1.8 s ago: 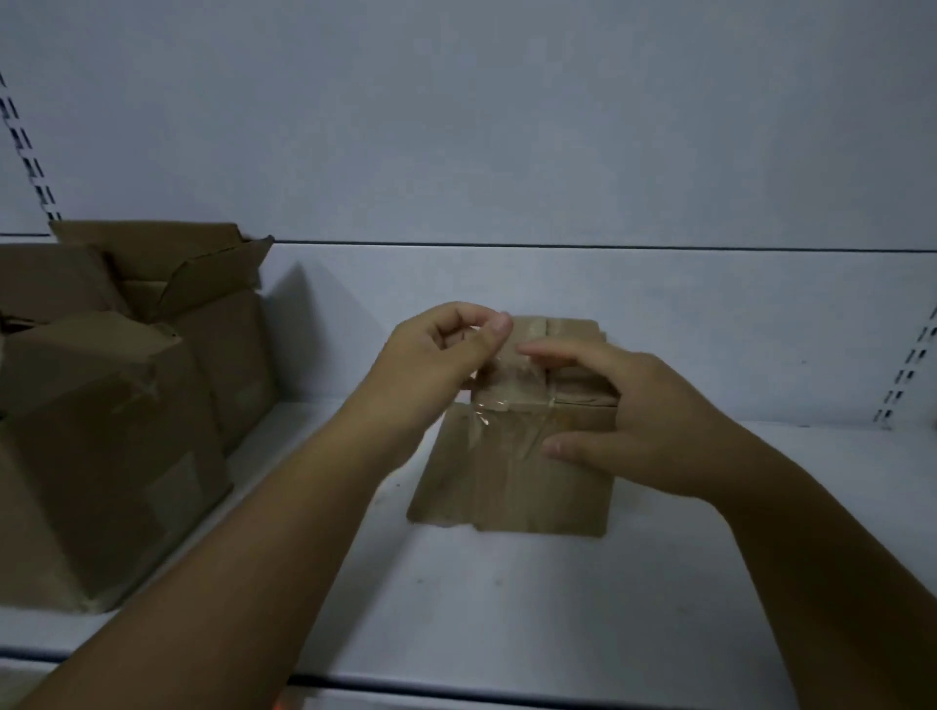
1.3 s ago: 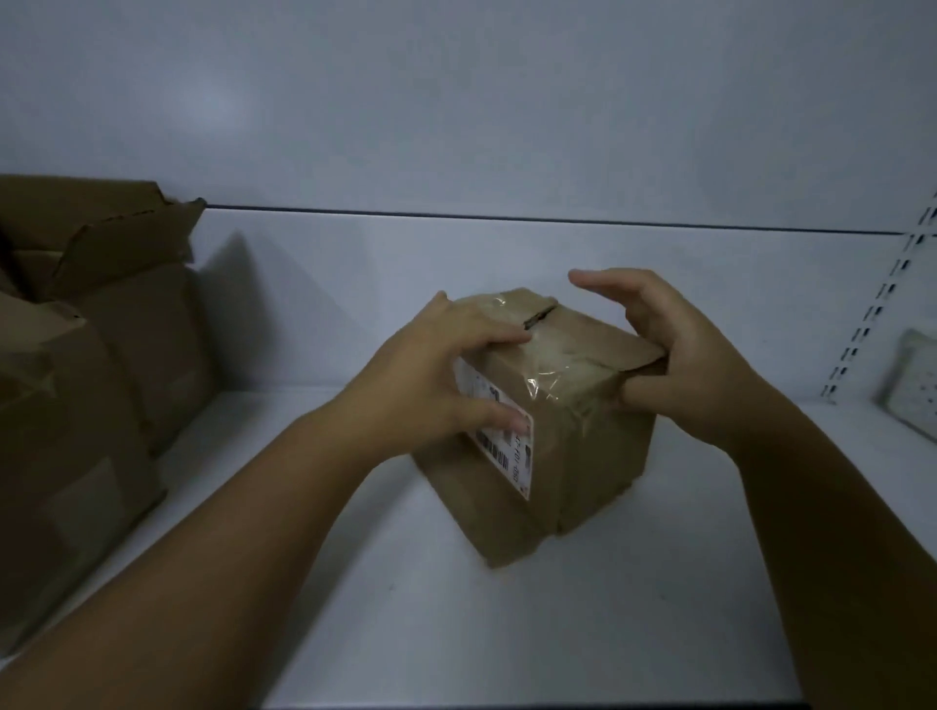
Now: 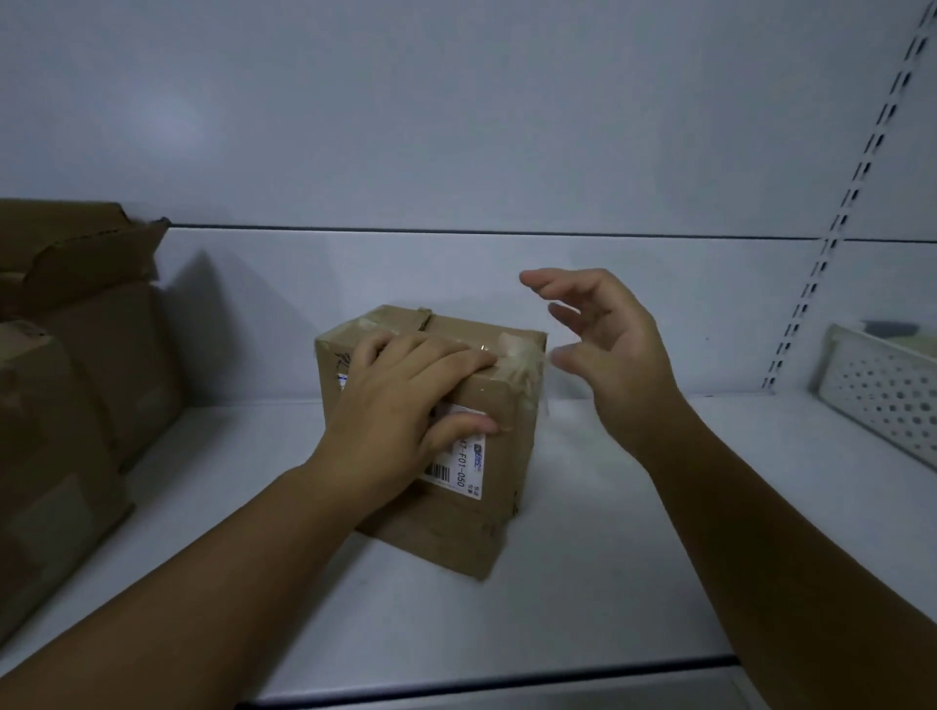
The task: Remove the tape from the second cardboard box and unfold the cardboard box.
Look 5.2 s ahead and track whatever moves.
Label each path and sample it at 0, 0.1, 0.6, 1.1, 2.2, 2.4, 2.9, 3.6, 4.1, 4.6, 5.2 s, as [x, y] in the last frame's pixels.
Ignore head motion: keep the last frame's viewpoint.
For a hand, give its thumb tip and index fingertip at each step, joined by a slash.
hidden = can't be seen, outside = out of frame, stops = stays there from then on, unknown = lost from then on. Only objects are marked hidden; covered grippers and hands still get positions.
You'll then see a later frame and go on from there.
small cardboard box with shipping label: [432, 425] [434, 429] [437, 426] [462, 434] [468, 434] [448, 435] [446, 444] [434, 439] [435, 437] [430, 439] [437, 442]
crumpled strip of clear tape: [505, 351] [505, 351] [505, 351] [563, 377] [517, 324] [490, 324] [604, 311] [554, 361] [582, 372] [618, 350] [540, 342]
left hand: [504, 407]/[493, 359] [504, 399]/[498, 365] [466, 431]/[502, 350] [527, 476]/[526, 376] [387, 411]/[435, 377] [372, 299]/[410, 289] [409, 457]/[461, 378] [513, 339]/[509, 314] [521, 346]/[527, 320] [517, 347]/[523, 322] [519, 346]/[527, 379]
right hand: [547, 349]/[538, 302] [499, 400]/[510, 357] [508, 403]/[513, 412] [580, 384]/[580, 392] [570, 260]/[569, 259] [556, 262]/[557, 263] [691, 276]/[691, 245] [524, 338]/[544, 351] [585, 351]/[622, 378] [658, 344]/[632, 321] [515, 480]/[526, 439]

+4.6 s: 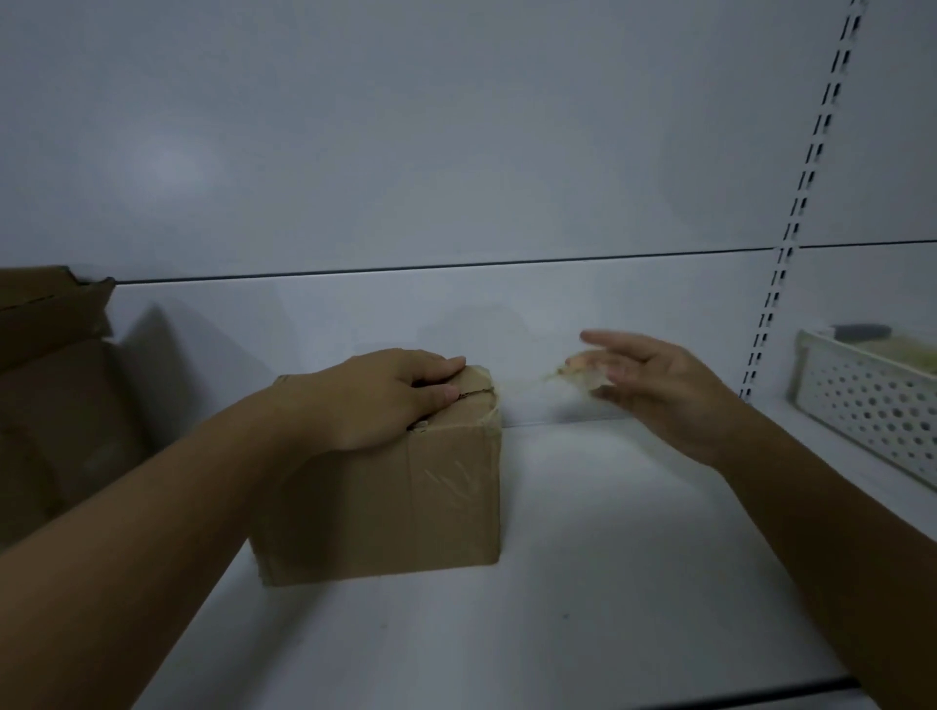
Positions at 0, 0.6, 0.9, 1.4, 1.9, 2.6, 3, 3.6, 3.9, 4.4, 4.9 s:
small cardboard box with shipping label: [381, 480] [383, 484] [386, 480] [395, 478] [397, 489] [410, 486] stops
crumpled strip of clear tape: [564, 378] [473, 379] [465, 383] [513, 391] [586, 346] [548, 323] [585, 264] outside outside outside outside
left hand: [458, 382]/[470, 355] [459, 382]/[465, 415] [456, 386]/[466, 408] [463, 383]/[465, 354] [483, 415]/[508, 361] [488, 334]/[506, 273] [562, 298]/[578, 199] [935, 266]/outside outside outside outside
right hand: [599, 371]/[575, 348] [453, 523]/[467, 478] [446, 481]/[458, 484] [573, 388]/[561, 395] [655, 285]/[649, 286] [627, 294]/[623, 298] [684, 245]/[679, 249] outside outside outside outside

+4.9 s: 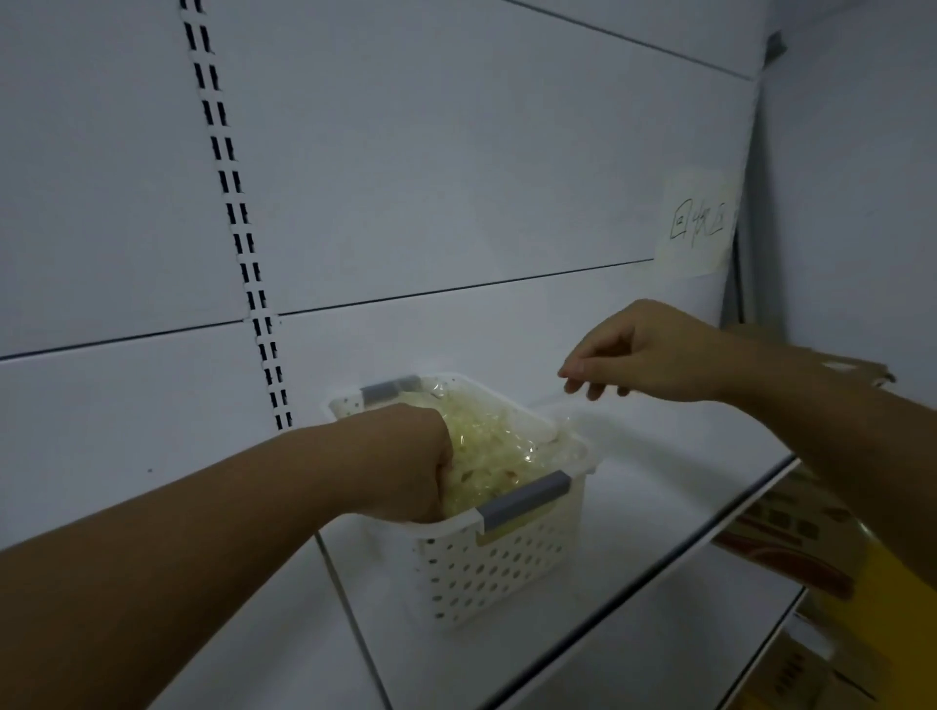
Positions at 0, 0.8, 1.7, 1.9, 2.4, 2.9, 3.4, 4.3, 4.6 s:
crumpled strip of clear tape: [490, 447] [462, 454] [454, 439] [440, 443] hidden hidden hidden hidden hidden
left hand: [444, 489]/[434, 495] [451, 490]/[461, 495] [400, 453]/[441, 419] [362, 400]/[390, 367] outside unknown
right hand: [564, 368]/[551, 376] [495, 452]/[490, 456] [508, 420]/[508, 418] [505, 369]/[499, 362] outside unknown

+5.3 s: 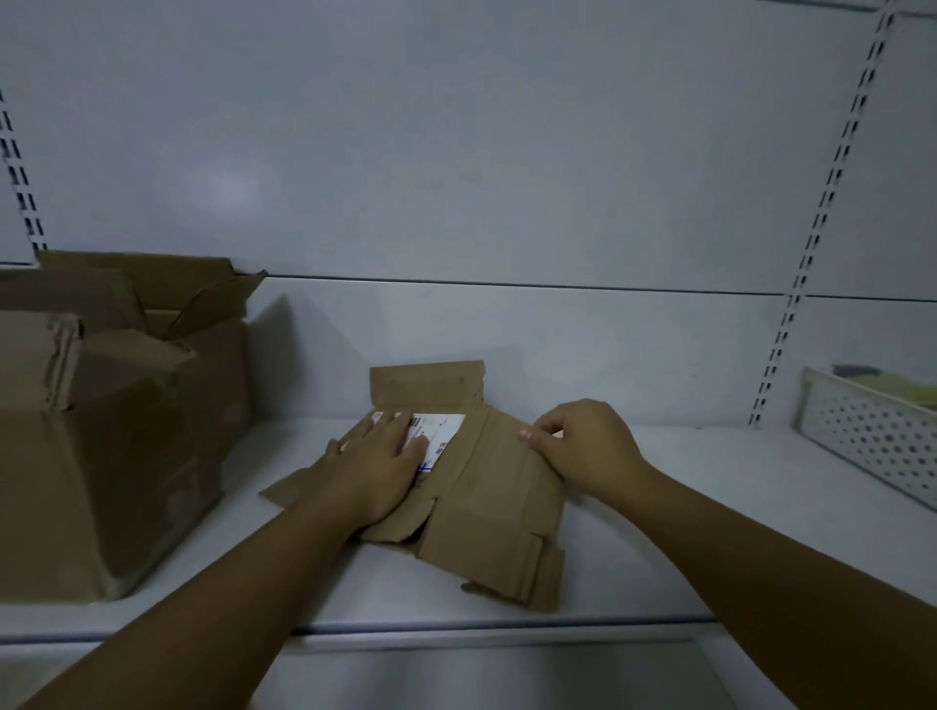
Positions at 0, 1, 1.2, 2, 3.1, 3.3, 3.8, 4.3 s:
small cardboard box with shipping label: [447, 480] [500, 514] [510, 507] [835, 413] outside outside outside outside
left hand: [418, 428]/[414, 412] [505, 490]/[477, 487] [436, 440]/[439, 437] [677, 314]/[661, 322] outside outside outside outside
right hand: [519, 425]/[526, 436] [557, 477]/[591, 451] [563, 476]/[612, 448] outside outside outside outside outside

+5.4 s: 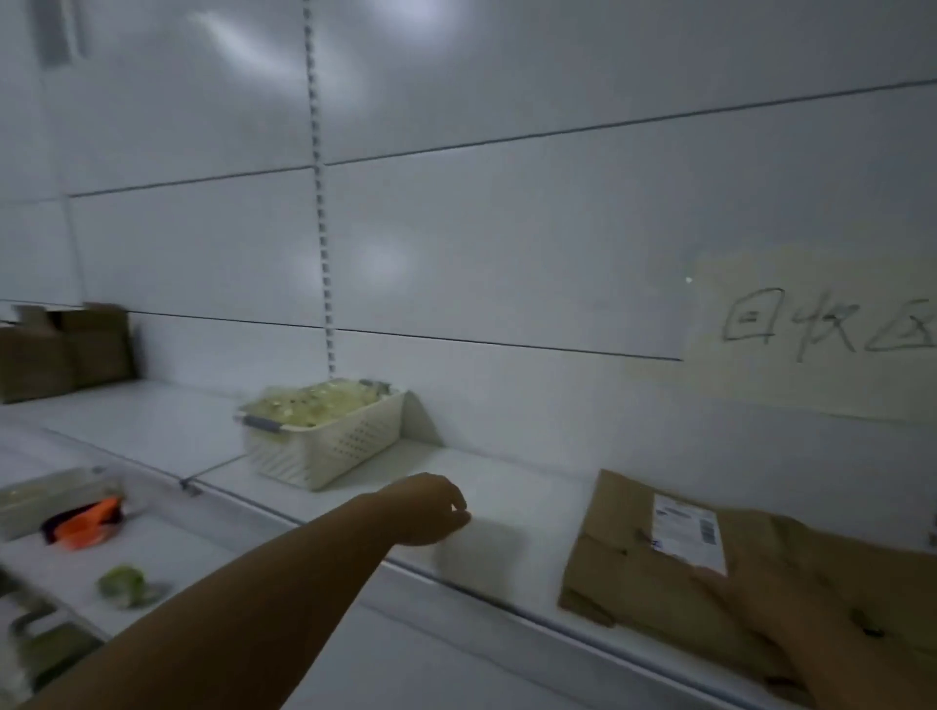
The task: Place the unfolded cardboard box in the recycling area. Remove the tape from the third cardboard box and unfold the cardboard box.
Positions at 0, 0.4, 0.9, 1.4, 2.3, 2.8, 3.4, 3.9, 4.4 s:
small cardboard box with shipping label: [703, 578] [511, 501] hidden hidden hidden hidden hidden hidden hidden
taped cardboard box with creased flaps: [32, 362] [32, 362] [32, 362] [32, 362] [32, 362] [24, 369] [39, 333] [71, 342] [145, 344]
open stained cardboard box: [95, 344] [95, 344] [95, 344] [95, 344] [95, 344] [95, 344] outside [33, 326] [113, 351]
left hand: [470, 507]/[463, 500] [138, 451]/[142, 422] outside outside outside outside outside outside [54, 377]/[66, 349]
right hand: [695, 533]/[708, 504] [239, 506]/[258, 462] outside outside outside outside/[41, 350] [40, 338]/[60, 341] [39, 338]/[85, 353] [108, 346]/[113, 357]

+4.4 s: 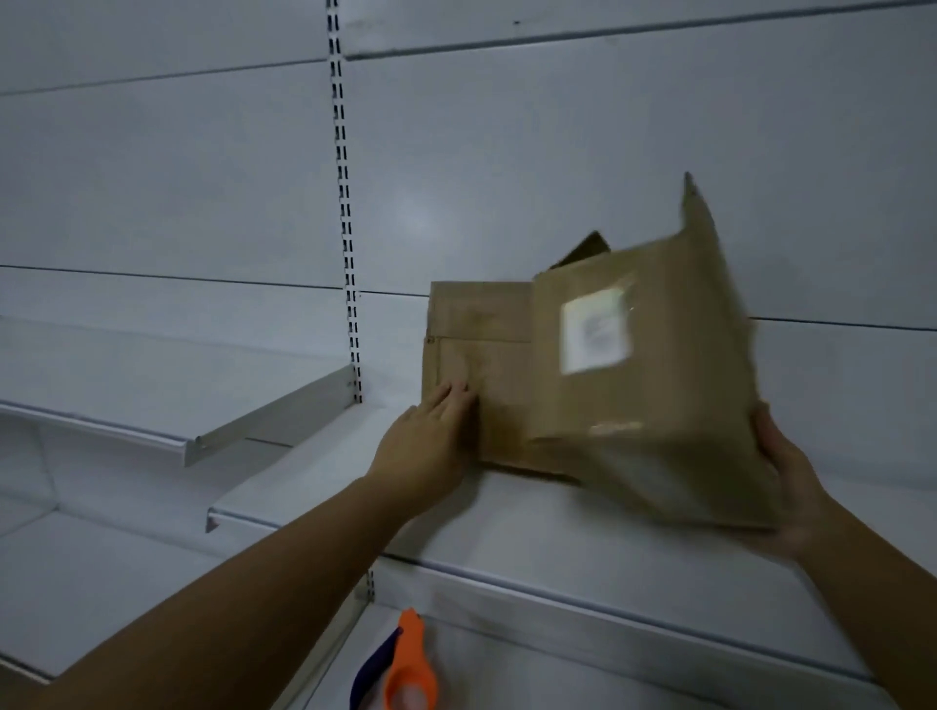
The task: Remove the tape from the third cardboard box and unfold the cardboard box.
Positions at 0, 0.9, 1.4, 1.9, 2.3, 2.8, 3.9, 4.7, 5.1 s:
taped cardboard box with creased flaps: [651, 373] [832, 346] [799, 479] [863, 488] [865, 482] [856, 477] [815, 476] [847, 477] [832, 475]
strip of clear packing tape: hidden [838, 402] [804, 407] [816, 399] [816, 399] [816, 399] [867, 362] [853, 398] [853, 398]
left hand: [460, 447]/[471, 388] [820, 370]/[780, 276] [729, 375]/[755, 385] [852, 506]/[804, 386] [848, 454]/[809, 376] [831, 448]/[826, 359] [857, 315]/[847, 342] [832, 472]/[786, 458] [813, 499]/[773, 458]
right hand: [734, 399]/[662, 412] [915, 423]/[835, 537] outside/[922, 366] [855, 383]/[843, 420] [843, 379]/[822, 408] [845, 386]/[812, 386] [886, 390]/[863, 429] [908, 410]/[833, 402] [861, 429]/[829, 422]

